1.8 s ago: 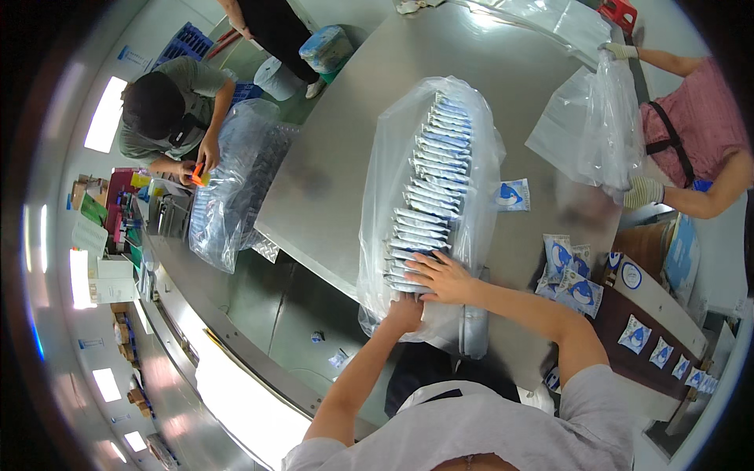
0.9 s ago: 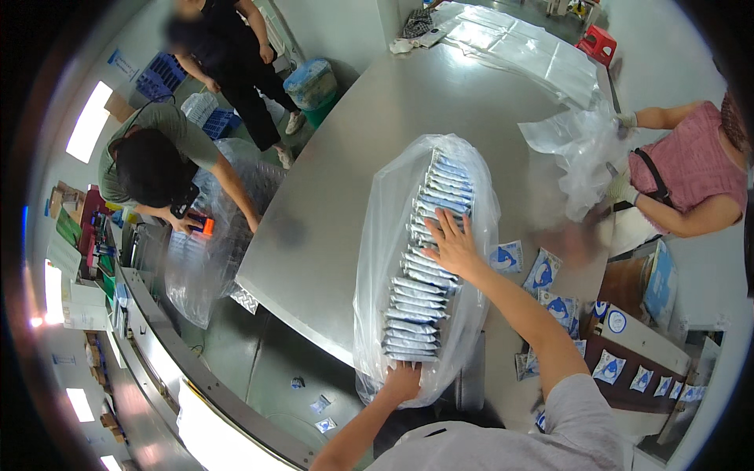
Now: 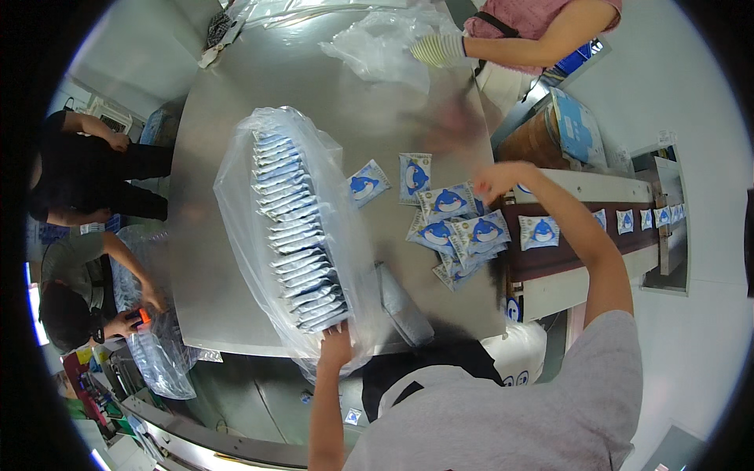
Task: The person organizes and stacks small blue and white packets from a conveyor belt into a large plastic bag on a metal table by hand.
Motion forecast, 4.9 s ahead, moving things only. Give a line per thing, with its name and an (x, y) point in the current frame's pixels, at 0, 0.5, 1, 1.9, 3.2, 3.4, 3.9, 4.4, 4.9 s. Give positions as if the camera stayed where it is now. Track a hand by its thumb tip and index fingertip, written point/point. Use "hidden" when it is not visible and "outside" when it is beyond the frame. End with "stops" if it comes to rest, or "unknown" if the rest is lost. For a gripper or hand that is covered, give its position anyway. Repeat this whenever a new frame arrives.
large clear plastic bag: (295, 233) (297, 246) (297, 246) (297, 246) (313, 242) (315, 241) (304, 248) (298, 251) (298, 251)
stack of blue and white packets: (462, 241) (451, 274) (428, 279) (442, 295) (346, 253) (374, 283) (338, 311) stops
stack of blue and white packets: hidden hidden hidden hidden hidden hidden (466, 235) (468, 242) (442, 237)
left hand: (356, 343)/(344, 317) (441, 325)/(434, 319) (443, 281)/(422, 292) (450, 327)/(417, 273) (397, 305)/(387, 299) (408, 311)/(404, 307) (384, 341)/(382, 336) (463, 272)/(462, 269) (428, 318)/(425, 295)
right hand: (484, 206)/(474, 192) (463, 285)/(463, 254) (439, 279)/(433, 255) (450, 316)/(445, 267) (350, 260)/(348, 228) (388, 290)/(360, 270) (344, 322)/(324, 297) (480, 250)/(462, 222) (455, 270)/(445, 237)

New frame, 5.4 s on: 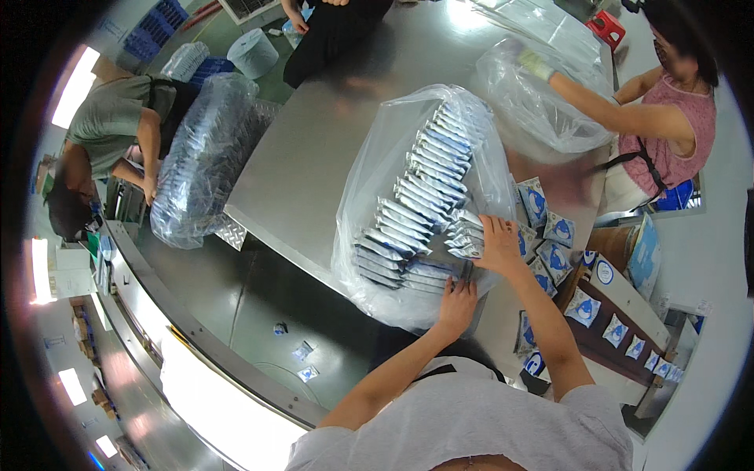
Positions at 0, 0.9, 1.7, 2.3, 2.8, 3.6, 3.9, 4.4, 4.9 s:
stack of blue and white packets: (469, 235) (435, 246) stops
stack of blue and white packets: hidden hidden (530, 298) (519, 297) (498, 321) (472, 206) (445, 213) (451, 212) (451, 212)
stack of blue and white packets: hidden hidden hidden hidden hidden hidden hidden (536, 284) (505, 281)
left hand: (467, 296)/(468, 280) (471, 328)/(480, 308) (495, 343)/(491, 330) (518, 321)/(496, 274) (464, 351)/(470, 334) (429, 217)/(439, 210) (352, 199)/(340, 179) (386, 230)/(380, 211) (485, 290)/(472, 282)
right hand: (466, 257)/(472, 218) (490, 286)/(499, 262) (530, 312)/(537, 289) (511, 318)/(536, 294) (496, 338)/(516, 310) (470, 229)/(489, 199) (444, 234)/(460, 199) (470, 259)/(477, 230) (534, 301)/(541, 277)

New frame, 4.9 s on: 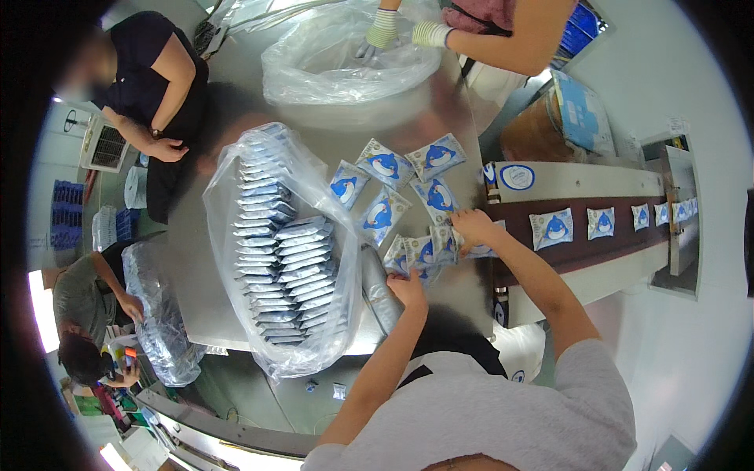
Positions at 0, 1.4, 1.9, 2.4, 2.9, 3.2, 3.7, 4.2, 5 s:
large clear plastic bag: (284, 251) (284, 251) (284, 251) (300, 242) (288, 246) (279, 247) stops
stack of blue and white packets: (422, 253) (434, 302) (436, 292) (314, 190) (289, 216) (289, 211) (289, 202) stops
stack of blue and white packets: hidden hidden hidden hidden hidden (460, 238) (460, 238) (430, 253) (398, 300)
left hand: (414, 270)/(399, 269) (437, 332)/(417, 275) (316, 238)/(319, 215) (322, 155)/(329, 149) (312, 136)/(321, 136) (309, 175)/(327, 157) (454, 298)/(450, 287) (431, 257)/(436, 261) (399, 306)/(394, 295)
right hand: (465, 254)/(459, 224) (428, 318)/(439, 276) (435, 312)/(456, 271) (324, 209)/(324, 169) (288, 234)/(282, 193) (293, 246)/(289, 218) (498, 216)/(486, 196) (452, 277)/(451, 247) (424, 259)/(428, 228)

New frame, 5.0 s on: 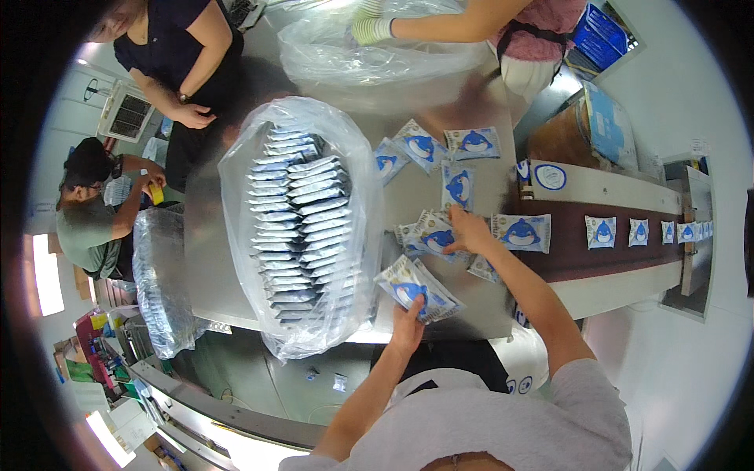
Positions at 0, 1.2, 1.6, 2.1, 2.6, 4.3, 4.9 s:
large clear plastic bag: (302, 226) (302, 226) (328, 203) (315, 189) (299, 209) stops
stack of blue and white packets: (418, 291) (310, 143) (349, 140) (326, 154) (303, 158) (310, 149) hidden
stack of blue and white packets: hidden hidden hidden hidden hidden (484, 275) (446, 250)
left hand: (422, 296)/(417, 284) (293, 116)/(302, 81) (332, 75)/(333, 73) (311, 57)/(315, 48) (293, 81)/(304, 47) (476, 287)/(454, 275) (442, 264)/(426, 241)
right hand: (450, 251)/(456, 219) (293, 166)/(314, 126) (358, 143)/(336, 119) (306, 174)/(314, 136) (288, 196)/(294, 160) (477, 288)/(481, 278) (443, 259)/(459, 262)

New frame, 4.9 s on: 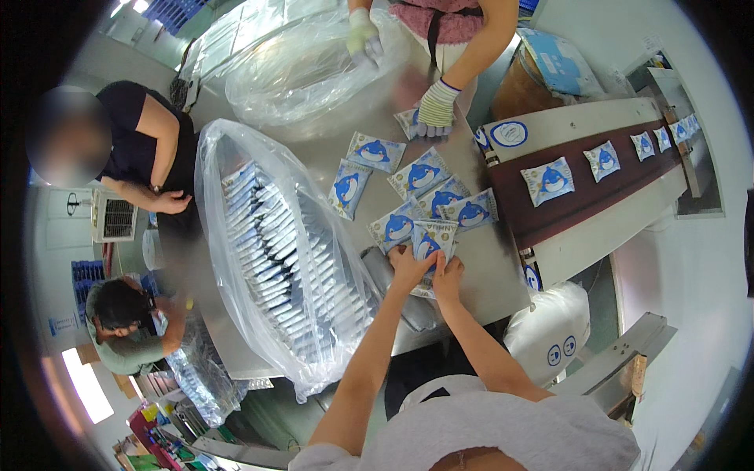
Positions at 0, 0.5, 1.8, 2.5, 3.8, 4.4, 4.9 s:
large clear plastic bag: (286, 257) (286, 257) (308, 238) (282, 240) (284, 312) (278, 297) (278, 297)
stack of blue and white packets: (432, 245) (450, 273) (265, 165) (254, 173) hidden hidden hidden
stack of blue and white packets: hidden hidden hidden hidden (459, 211) (459, 211) (452, 237)
left hand: (435, 259)/(415, 243) (463, 296)/(441, 251) (247, 122)/(252, 115) (209, 278)/(171, 257) (278, 444)/(283, 437) (399, 348)/(374, 336) (461, 234)/(434, 236)
right hand: (435, 255)/(453, 251) (451, 299)/(457, 247) (282, 174)/(263, 153) (272, 247)/(256, 221) (350, 339)/(341, 346) (484, 154)/(471, 138) (473, 255)/(457, 217)

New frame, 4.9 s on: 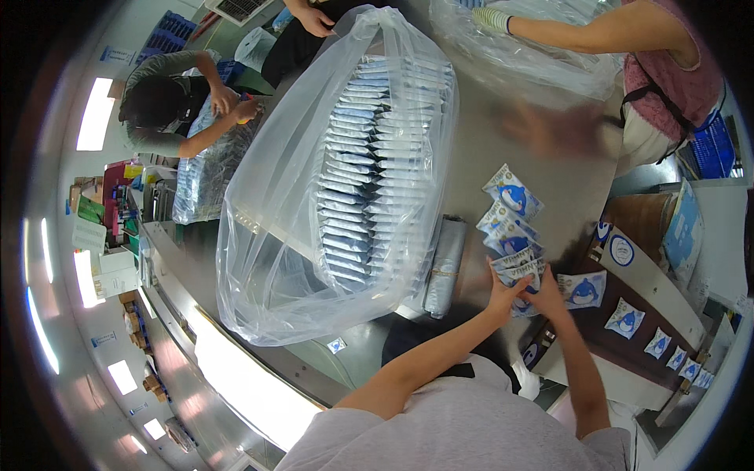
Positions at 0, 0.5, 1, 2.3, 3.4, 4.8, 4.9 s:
stack of blue and white packets: (518, 271) (495, 291) (501, 298) (335, 264) (331, 256) stops
stack of blue and white packets: hidden hidden hidden (483, 251) (534, 272) (355, 186) (332, 192)
left hand: (529, 277)/(505, 255) (494, 324)/(493, 269) (283, 273)/(242, 240) (214, 244)/(202, 233) (522, 286)/(510, 276) (245, 235)/(234, 209) (236, 234)/(227, 208)
right hand: (519, 299)/(534, 261) (487, 320)/(501, 281) (492, 315)/(519, 281) (333, 281)/(324, 257) (522, 285)/(533, 267) (382, 221)/(394, 162) (363, 209)/(358, 163)

